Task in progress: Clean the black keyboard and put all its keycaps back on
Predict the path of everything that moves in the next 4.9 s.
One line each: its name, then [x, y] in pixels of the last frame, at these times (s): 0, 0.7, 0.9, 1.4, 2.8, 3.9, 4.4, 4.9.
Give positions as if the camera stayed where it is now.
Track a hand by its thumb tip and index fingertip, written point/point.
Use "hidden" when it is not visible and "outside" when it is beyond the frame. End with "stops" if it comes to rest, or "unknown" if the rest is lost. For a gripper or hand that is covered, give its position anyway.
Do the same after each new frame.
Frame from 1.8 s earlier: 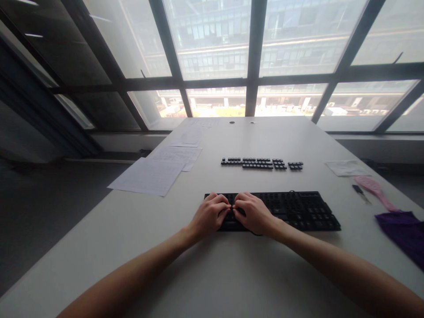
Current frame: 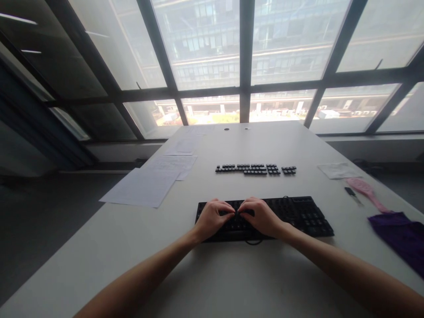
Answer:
black keycap: [245, 172] [245, 172] [245, 172] [245, 172] [246, 172] [247, 213] stops
black keycap: [248, 172] [248, 172] [248, 172] [248, 172] [250, 172] [252, 211] stops
left hand: [235, 214]/[237, 215] [235, 215]/[238, 217] [235, 215]/[237, 218] [235, 215]/[237, 217] [246, 172]/[247, 176] [246, 214]/[248, 217] stops
right hand: [241, 214]/[238, 215] [242, 214]/[240, 220] [241, 215]/[241, 221] [241, 215]/[240, 222] [249, 173]/[249, 176] [254, 212]/[252, 217] [252, 216]/[253, 220] [252, 215]/[255, 221]

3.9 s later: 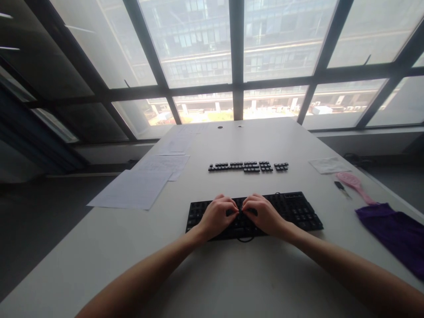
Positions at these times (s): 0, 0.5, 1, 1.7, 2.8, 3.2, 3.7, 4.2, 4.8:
black keycap: [244, 170] [244, 170] [244, 170] [244, 170] [246, 171] [250, 206] [249, 210] [250, 212] hidden
black keycap: [248, 170] [248, 170] [248, 170] [248, 170] [250, 172] [253, 206] [253, 209] [254, 212] hidden
left hand: [238, 212]/[240, 215] [237, 213]/[240, 216] [238, 213]/[240, 217] [237, 203]/[239, 204] [245, 173]/[246, 174] [249, 206]/[251, 208] [247, 211]/[251, 212] [250, 213]/[251, 218] [249, 180]/[250, 178]
right hand: [245, 211]/[243, 215] [244, 214]/[244, 218] [244, 214]/[247, 219] [249, 200]/[248, 204] [253, 173]/[251, 176] [255, 209]/[253, 211] [256, 210]/[253, 214] [254, 214]/[255, 219] [263, 180]/[258, 178]

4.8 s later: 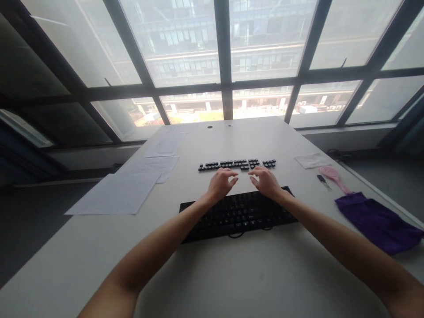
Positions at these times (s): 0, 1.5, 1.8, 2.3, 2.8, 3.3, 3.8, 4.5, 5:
black keycap: [242, 169] [248, 203] [249, 205] [250, 206] [249, 208] hidden hidden hidden hidden
black keycap: [245, 169] [255, 202] [254, 204] [254, 205] [254, 207] hidden hidden hidden hidden
black keycap: hidden hidden hidden hidden hidden hidden [253, 166] [260, 197] [264, 203]
black keycap: hidden hidden hidden hidden hidden hidden [256, 167] [266, 195] [267, 201]
left hand: [238, 179]/[239, 177] [248, 204]/[248, 206] [248, 207]/[250, 208] [250, 208]/[251, 211] [250, 210]/[251, 213] [251, 173]/[252, 171] [253, 168]/[253, 171] [260, 199]/[261, 199] [262, 205]/[265, 206]
right hand: [251, 178]/[247, 177] [256, 203]/[254, 205] [256, 204]/[253, 207] [256, 206]/[254, 211] [256, 209]/[256, 212] [266, 171]/[262, 170] [257, 168]/[256, 170] [270, 196]/[267, 197] [271, 202]/[268, 204]

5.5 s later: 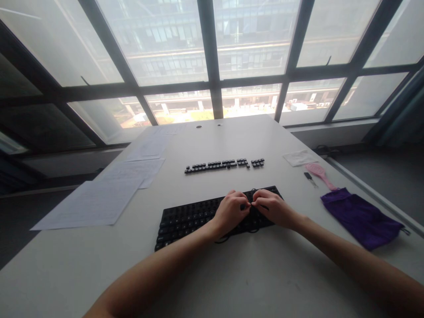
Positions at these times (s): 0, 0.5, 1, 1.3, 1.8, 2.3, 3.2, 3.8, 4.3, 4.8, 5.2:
black keycap: [248, 167] [248, 167] [248, 167] [248, 166] [251, 167] [262, 200] [262, 204] [262, 204] [262, 204] [262, 205] hidden
black keycap: [254, 166] [254, 166] [254, 166] [254, 164] [253, 164] [267, 198] [267, 202] [268, 201] [267, 203] [268, 203] hidden
left hand: [249, 207]/[250, 211] [249, 207]/[251, 210] [247, 181]/[248, 180] [248, 166]/[250, 166] [250, 170]/[252, 170] [261, 201]/[262, 203] [260, 205]/[261, 207] [261, 204]/[261, 206] [261, 205]/[261, 209] [260, 205]/[260, 209] [261, 200]/[263, 198]
right hand: [256, 203]/[256, 211] [256, 204]/[255, 211] [263, 171]/[259, 171] [256, 165]/[254, 167] [255, 166]/[254, 169] [269, 200]/[266, 202] [269, 204]/[268, 207] [270, 204]/[269, 208] [269, 204]/[269, 209] [269, 204]/[270, 209] [274, 192]/[270, 193]

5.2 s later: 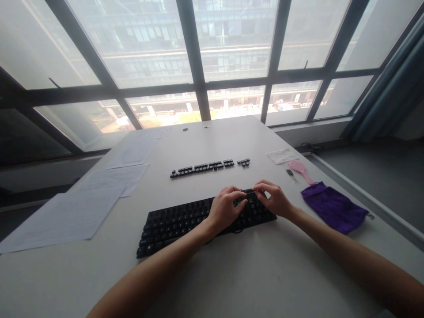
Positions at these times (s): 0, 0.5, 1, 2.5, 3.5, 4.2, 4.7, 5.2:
black keycap: hidden [243, 164] [245, 164] [257, 199] stops
black keycap: hidden [247, 164] [248, 164] [260, 198] stops
left hand: [245, 200]/[247, 198] [244, 165]/[245, 167] [244, 165]/[246, 168] [255, 201]/[256, 205] [255, 200]/[257, 204] [255, 201]/[257, 205] [256, 200]/[257, 206] [257, 198]/[259, 200]
right hand: [258, 191]/[253, 192] [249, 165]/[246, 165] [249, 165]/[247, 167] [263, 199]/[263, 204] [262, 199]/[262, 204] [263, 199]/[262, 204] [263, 200]/[262, 205] [263, 198]/[260, 202]

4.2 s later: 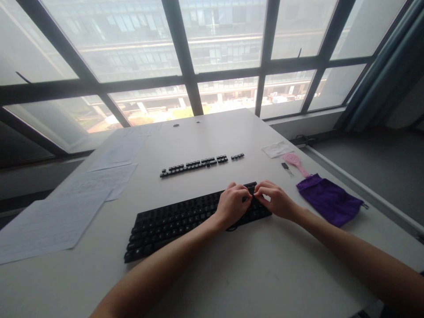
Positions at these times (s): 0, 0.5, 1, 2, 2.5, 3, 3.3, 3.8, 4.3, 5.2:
black keycap: [162, 176] [162, 176] [162, 176] [157, 180] [149, 183] [121, 235] [125, 237] [128, 238] [130, 235] hidden
black keycap: [165, 175] [165, 175] [165, 175] [161, 179] [154, 182] [127, 233] [129, 234] [129, 237] [132, 235] hidden
left hand: [250, 198]/[252, 201] [250, 196]/[252, 202] [251, 195]/[254, 196] [160, 179]/[163, 178] [152, 183]/[154, 182] [128, 234]/[132, 232] [132, 234]/[134, 235] [131, 239]/[139, 237] [131, 238]/[140, 238] [169, 177]/[173, 179]
right hand: [258, 196]/[257, 201] [258, 196]/[257, 202] [258, 195]/[255, 198] [167, 176]/[167, 177] [160, 181]/[160, 183] [141, 231]/[137, 234] [145, 231]/[140, 235] [143, 233]/[142, 242] [141, 235]/[142, 242] [174, 176]/[175, 179]

